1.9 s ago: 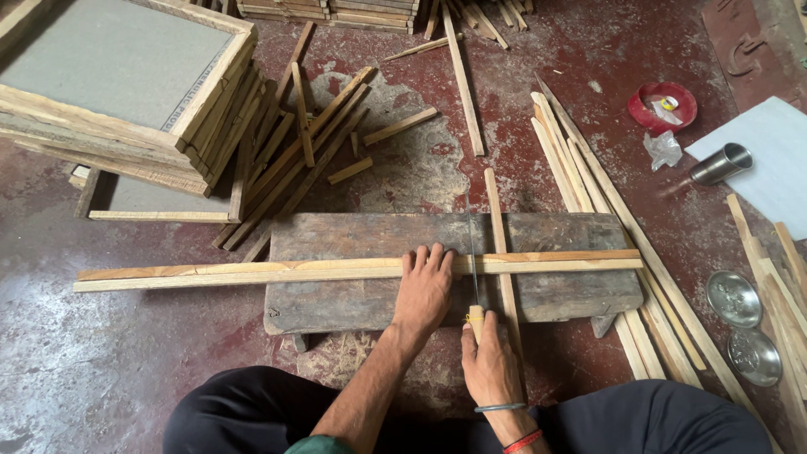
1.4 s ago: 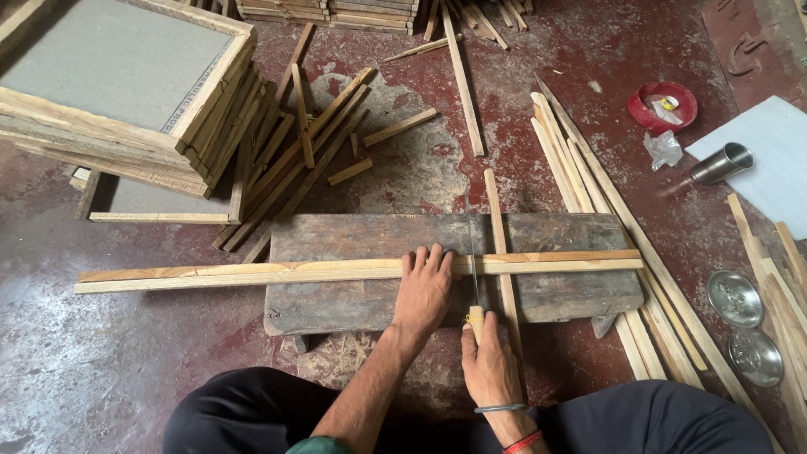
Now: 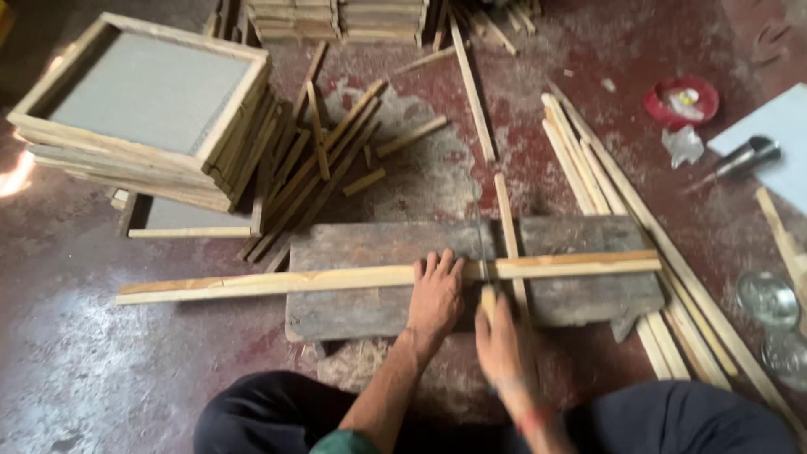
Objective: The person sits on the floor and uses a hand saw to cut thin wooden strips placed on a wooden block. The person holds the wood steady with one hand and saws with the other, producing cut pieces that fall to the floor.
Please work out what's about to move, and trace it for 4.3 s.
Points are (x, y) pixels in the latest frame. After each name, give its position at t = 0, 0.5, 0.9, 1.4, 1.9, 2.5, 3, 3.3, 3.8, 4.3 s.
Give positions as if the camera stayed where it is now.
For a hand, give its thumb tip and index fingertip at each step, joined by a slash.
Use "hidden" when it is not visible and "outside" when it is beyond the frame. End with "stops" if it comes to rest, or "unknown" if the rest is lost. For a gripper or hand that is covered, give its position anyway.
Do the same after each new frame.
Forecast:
hand saw with wooden handle: (484, 259) (492, 292) (487, 272) (483, 253) (490, 310) (482, 259) (486, 291) (486, 308) (488, 272) (492, 280)
right hand: (482, 312)/(496, 304) (482, 328)/(496, 312) (481, 326)/(491, 310) (480, 316)/(493, 301) (482, 344)/(503, 323) (475, 314)/(486, 306) (480, 341)/(490, 335) (478, 350)/(495, 332) (483, 331)/(496, 314) (488, 341)/(501, 331)

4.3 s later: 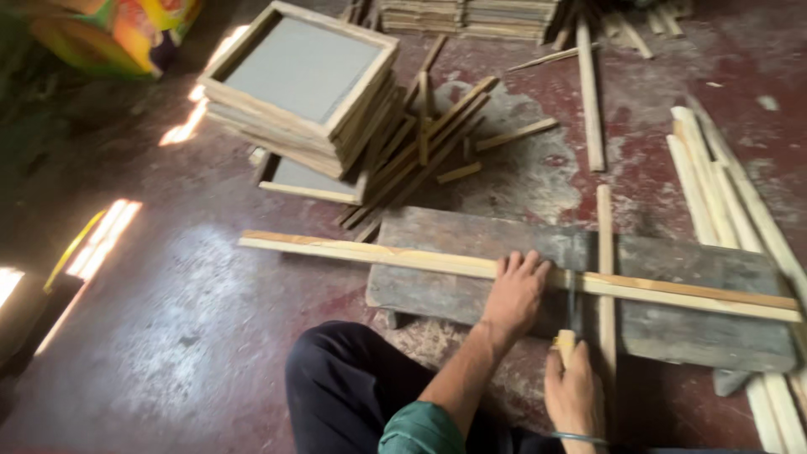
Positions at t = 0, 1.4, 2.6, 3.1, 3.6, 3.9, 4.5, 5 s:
hand saw with wooden handle: (572, 303) (572, 254) (573, 281) (572, 305) (569, 265) (572, 260) (575, 261) (572, 318)
right hand: (556, 363)/(572, 357) (551, 321)/(564, 317) (555, 332)/(569, 326) (552, 339)/(566, 328) (553, 325)/(561, 327) (553, 331)/(562, 331) (555, 320)/(565, 325) (556, 346)/(565, 332)

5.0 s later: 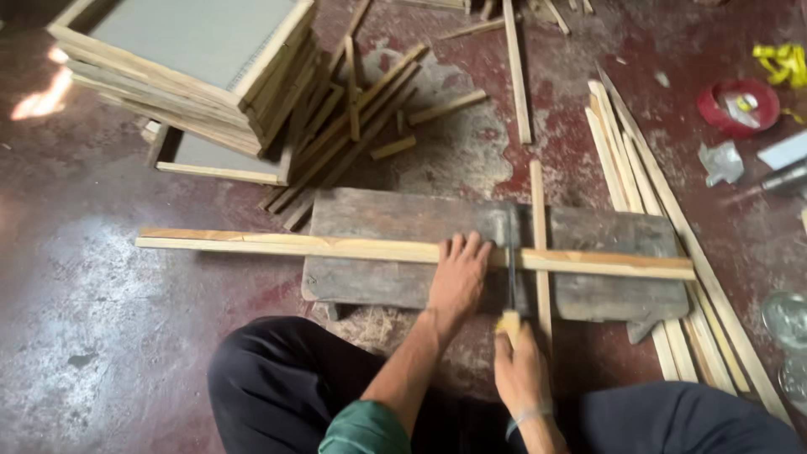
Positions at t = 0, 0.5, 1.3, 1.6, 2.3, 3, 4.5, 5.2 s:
hand saw with wooden handle: (512, 282) (512, 239) (517, 236) (513, 239) (519, 271) (521, 282) (522, 274) (513, 292)
right hand: (499, 311)/(506, 296) (498, 293)/(507, 292) (504, 282)/(510, 266) (498, 295)/(507, 292) (502, 313)/(509, 306) (506, 314)/(512, 301) (507, 313)/(511, 306) (500, 321)/(506, 307)

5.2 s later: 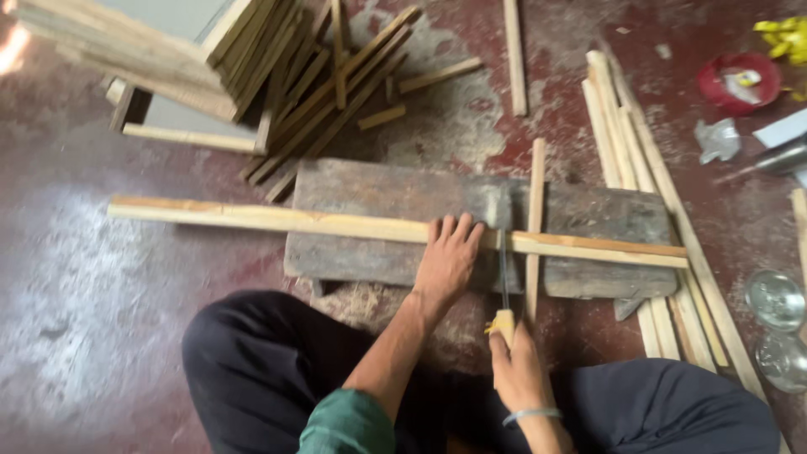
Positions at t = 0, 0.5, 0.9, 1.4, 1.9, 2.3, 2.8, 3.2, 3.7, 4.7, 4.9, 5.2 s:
hand saw with wooden handle: (504, 280) (508, 271) (506, 250) (513, 258) (508, 208) (503, 212) (500, 263) (504, 262) (511, 225) (520, 274) (511, 224) (515, 204)
left hand: (471, 243)/(479, 212) (472, 248)/(482, 214) (477, 248)/(483, 215) (474, 248)/(486, 214) (486, 242)/(479, 214) (488, 244)/(482, 213) (473, 241)/(473, 212) (477, 246)/(477, 213) (484, 250)/(481, 219) (485, 254)/(492, 217) (489, 247)/(490, 215) (491, 242)/(488, 223)
right hand: (490, 309)/(497, 295) (505, 321)/(511, 322) (501, 286)/(505, 289) (499, 281)/(502, 286) (497, 261)/(499, 265) (496, 263)/(499, 267) (494, 288)/(498, 285) (500, 281)/(503, 279) (500, 266)/(502, 269) (506, 300)/(509, 299) (502, 267)/(506, 271) (503, 267)/(504, 273)

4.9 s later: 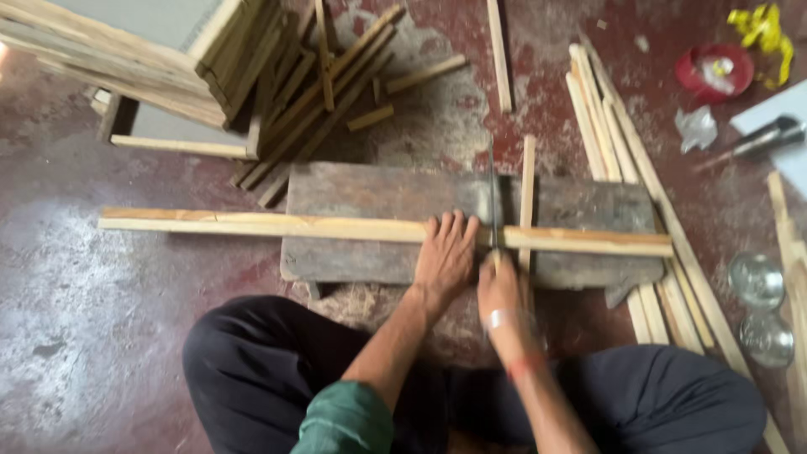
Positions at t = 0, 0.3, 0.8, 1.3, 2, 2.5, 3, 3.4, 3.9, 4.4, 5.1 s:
hand saw with wooden handle: (494, 226) (496, 206) (501, 262) (503, 246) (501, 274) (491, 217) (482, 235) (491, 252) (498, 270) (493, 224) (499, 240)
left hand: (475, 249)/(473, 218) (477, 245)/(472, 226) (470, 239)/(473, 209) (470, 240)/(475, 214) (466, 243)/(469, 215) (468, 246)/(466, 217) (463, 236)/(463, 210) (463, 242)/(465, 212) (467, 253)/(470, 223) stops
right hand: (489, 268)/(493, 272) (490, 268)/(491, 274) (492, 282)/(494, 281) (492, 276)/(492, 279) (491, 294)/(494, 294) (485, 266)/(487, 272) (482, 276)/(483, 275) (488, 287)/(489, 287) (489, 301)/(490, 302) (484, 272)/(487, 278) (489, 281)/(489, 291)

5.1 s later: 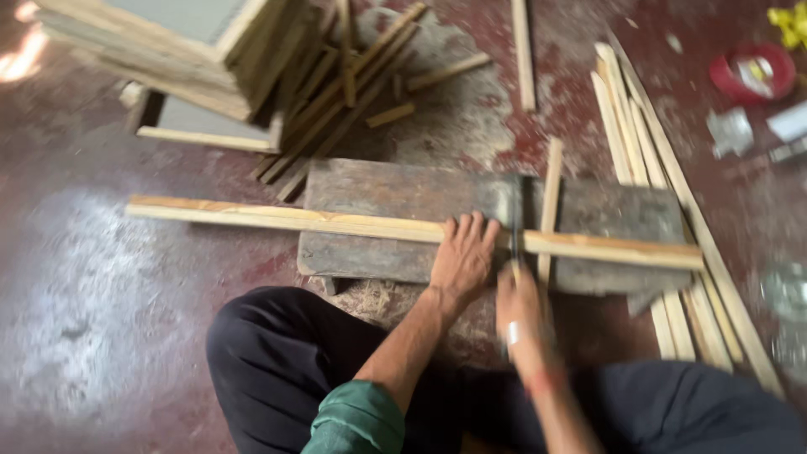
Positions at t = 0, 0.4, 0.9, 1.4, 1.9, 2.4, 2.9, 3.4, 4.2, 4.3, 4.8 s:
hand saw with wooden handle: (516, 241) (513, 229) (509, 226) (510, 282) (519, 251) (510, 203) (509, 247) (515, 286) (511, 279) (517, 245) (507, 205)
left hand: (484, 259)/(486, 230) (485, 256)/(484, 233) (488, 249)/(488, 219) (481, 253)/(486, 219) (483, 250)/(489, 222) (491, 239)/(491, 209) (482, 239)/(485, 210) (484, 243)/(490, 212) (484, 242)/(488, 214) (483, 244)/(488, 216) (489, 238)/(490, 207)
right hand: (505, 282)/(505, 291) (504, 272)/(504, 279) (503, 273)/(506, 280) (503, 302)/(506, 305) (504, 282)/(505, 287) (501, 253)/(503, 262) (501, 282)/(503, 283) (505, 302)/(507, 303) (503, 293)/(507, 297) (504, 278)/(506, 282) (497, 247)/(499, 257)

